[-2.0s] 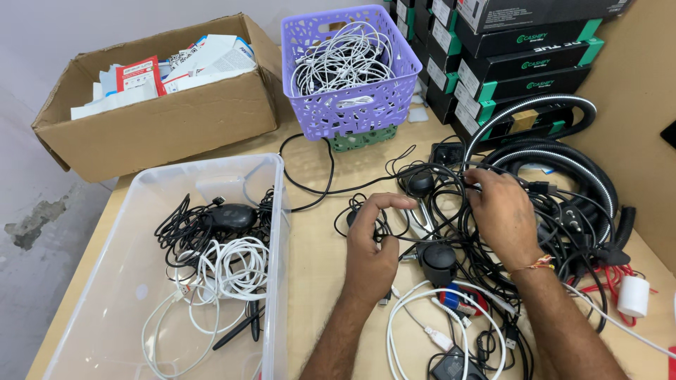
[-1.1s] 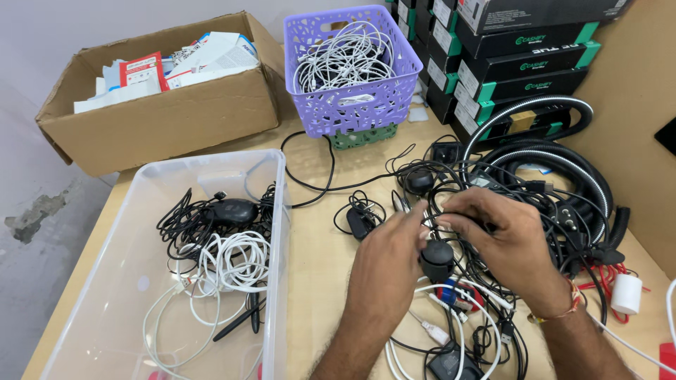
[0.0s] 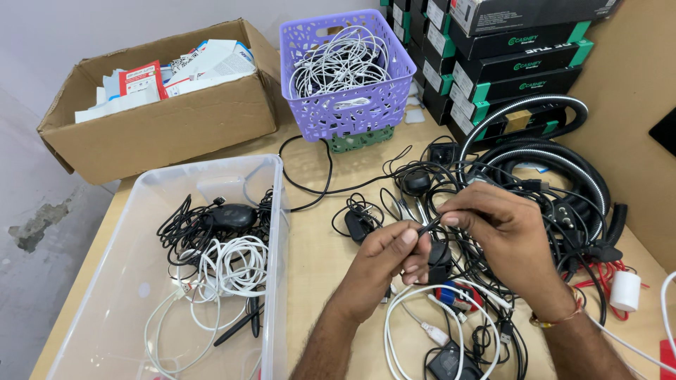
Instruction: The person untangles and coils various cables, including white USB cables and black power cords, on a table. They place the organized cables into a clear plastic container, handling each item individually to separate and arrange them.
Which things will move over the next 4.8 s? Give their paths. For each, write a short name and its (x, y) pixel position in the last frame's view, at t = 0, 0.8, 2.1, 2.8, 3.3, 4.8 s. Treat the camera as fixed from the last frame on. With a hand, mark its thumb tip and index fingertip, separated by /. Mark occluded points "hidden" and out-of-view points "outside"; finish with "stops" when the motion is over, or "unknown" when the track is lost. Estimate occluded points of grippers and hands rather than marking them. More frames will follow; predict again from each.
black power adapter with cord: (364, 224) (364, 226) (379, 216) (370, 234) (334, 213) (402, 232)
left hand: (408, 229)/(424, 250) (421, 228)/(427, 249) (344, 219)/(380, 239) (424, 233)/(428, 261) (281, 218)/(309, 217) (416, 225)/(413, 249)
right hand: (452, 217)/(447, 209) (449, 221)/(450, 211) (473, 198)/(462, 190) (439, 232)/(442, 224) (449, 237)/(435, 231) (435, 241)/(434, 229)

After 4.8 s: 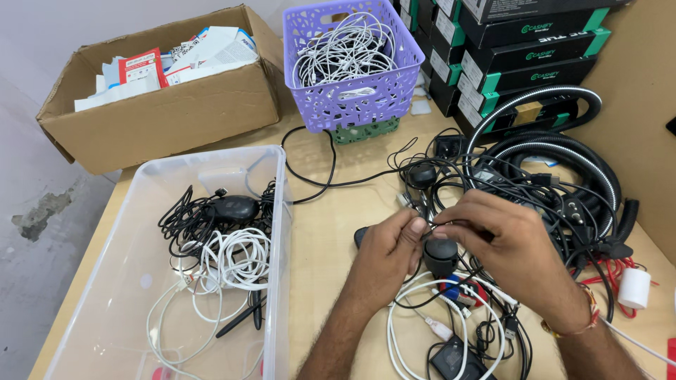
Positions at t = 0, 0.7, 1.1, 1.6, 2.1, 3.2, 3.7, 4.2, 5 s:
black power adapter with cord: (407, 227) (341, 205) (418, 227) (327, 205) (431, 229) (397, 218) (411, 314) (245, 305) (181, 285)
left hand: (421, 219)/(418, 243) (306, 218)/(329, 209) (445, 239)/(434, 252) (278, 245)/(309, 225) (422, 219)/(438, 240) (416, 221)/(405, 230) (420, 276)/(429, 318) (182, 265)/(242, 279) (156, 266)/(155, 244)
right hand: (441, 236)/(440, 224) (444, 242)/(432, 235) (453, 232)/(457, 220) (442, 245)/(429, 233) (457, 233)/(454, 222) (423, 285)/(419, 264) (433, 322)/(438, 295) (250, 248)/(257, 227) (170, 241)/(185, 237)

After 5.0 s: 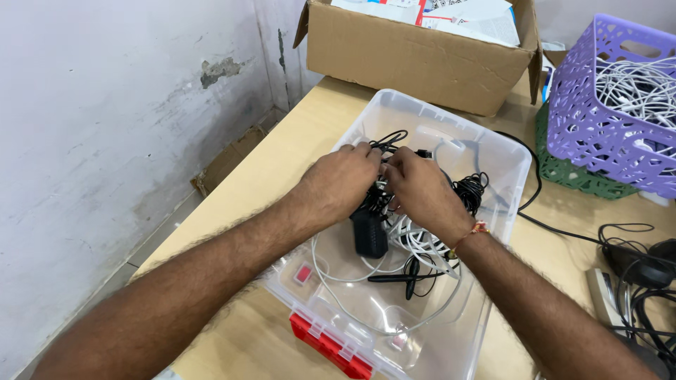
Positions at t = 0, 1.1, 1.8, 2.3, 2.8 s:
black power adapter with cord: (370, 216) hidden (387, 224) stops
round black device with short USB cable: outside outside outside (605, 325) (604, 321)
tangle of black cables: (655, 322) (655, 322) outside outside (674, 350)
left hand: (358, 185)/(366, 165) (471, 277)/(494, 198) outside (596, 351)/(620, 344) (607, 355)/(623, 342)
right hand: (389, 172)/(396, 176) (582, 274)/(584, 268) outside outside outside

